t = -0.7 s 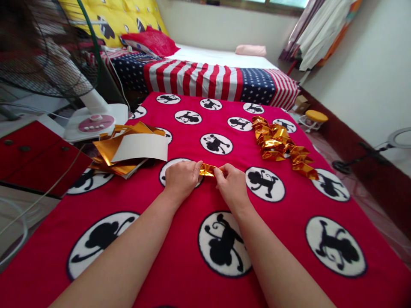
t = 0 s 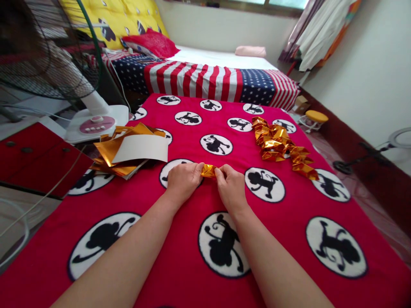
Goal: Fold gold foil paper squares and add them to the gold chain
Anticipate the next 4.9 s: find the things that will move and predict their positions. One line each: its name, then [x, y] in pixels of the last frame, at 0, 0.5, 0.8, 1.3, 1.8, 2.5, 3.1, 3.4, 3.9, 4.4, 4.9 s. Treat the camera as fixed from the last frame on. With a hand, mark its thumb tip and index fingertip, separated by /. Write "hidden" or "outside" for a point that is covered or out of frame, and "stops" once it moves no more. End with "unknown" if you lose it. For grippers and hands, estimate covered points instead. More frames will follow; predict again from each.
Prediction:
folded gold foil piece: [208, 171] [208, 171] [208, 172] [208, 171] [207, 170] [210, 167] [211, 165] [213, 164] [261, 162] [273, 165] [277, 177]
right hand: [218, 169]/[216, 178] [218, 169]/[215, 178] [218, 168]/[217, 179] [217, 169]/[216, 179] [217, 169]/[216, 179] [221, 166]/[219, 177] [223, 163]/[220, 169] [226, 164]/[223, 166] [274, 161]/[271, 160] [288, 165]/[285, 164] [293, 171]/[287, 163]

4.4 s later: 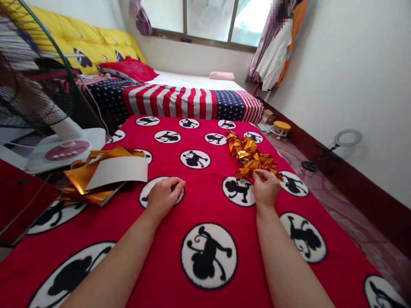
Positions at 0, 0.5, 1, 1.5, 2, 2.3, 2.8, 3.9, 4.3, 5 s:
folded gold foil piece: [245, 173] [249, 183] [246, 180] [253, 186] [253, 186] [253, 186] [253, 186] [252, 181] [251, 178] [248, 174]
left hand: [185, 182]/[184, 188] [185, 182]/[184, 188] [185, 182]/[184, 188] [185, 181]/[184, 188] [185, 181]/[184, 188] [185, 182]/[184, 188] [185, 182]/[184, 188] [185, 182]/[185, 189] [184, 182]/[184, 189] [176, 175]/[178, 179]
right hand: [256, 171]/[255, 170] [261, 176]/[256, 169] [257, 170]/[252, 158] [255, 167]/[248, 162] [257, 172]/[250, 168] [258, 191]/[249, 181] [258, 189]/[248, 175] [251, 186]/[249, 176] [249, 181]/[245, 177] [199, 198]/[196, 191]

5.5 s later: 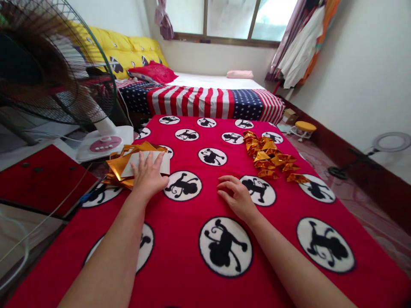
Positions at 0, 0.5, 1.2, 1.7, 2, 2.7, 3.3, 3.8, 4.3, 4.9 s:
white-backed gold foil square: [149, 162] [148, 162] [151, 151] [144, 157] [136, 161] [208, 180] [205, 186] stops
left hand: [165, 176]/[162, 153] [163, 165]/[165, 164] [152, 152]/[153, 149] [145, 160]/[141, 164] [137, 161]/[139, 168] [209, 191]/[212, 195] [167, 166]/[157, 150] [162, 168]/[155, 158] [157, 165]/[152, 160] [150, 164]/[133, 156]
right hand: [219, 190]/[216, 191] [221, 191]/[218, 191] [221, 191]/[217, 191] [221, 191]/[217, 191] [221, 191]/[217, 191] [224, 192]/[220, 176] [220, 195]/[217, 198] stops

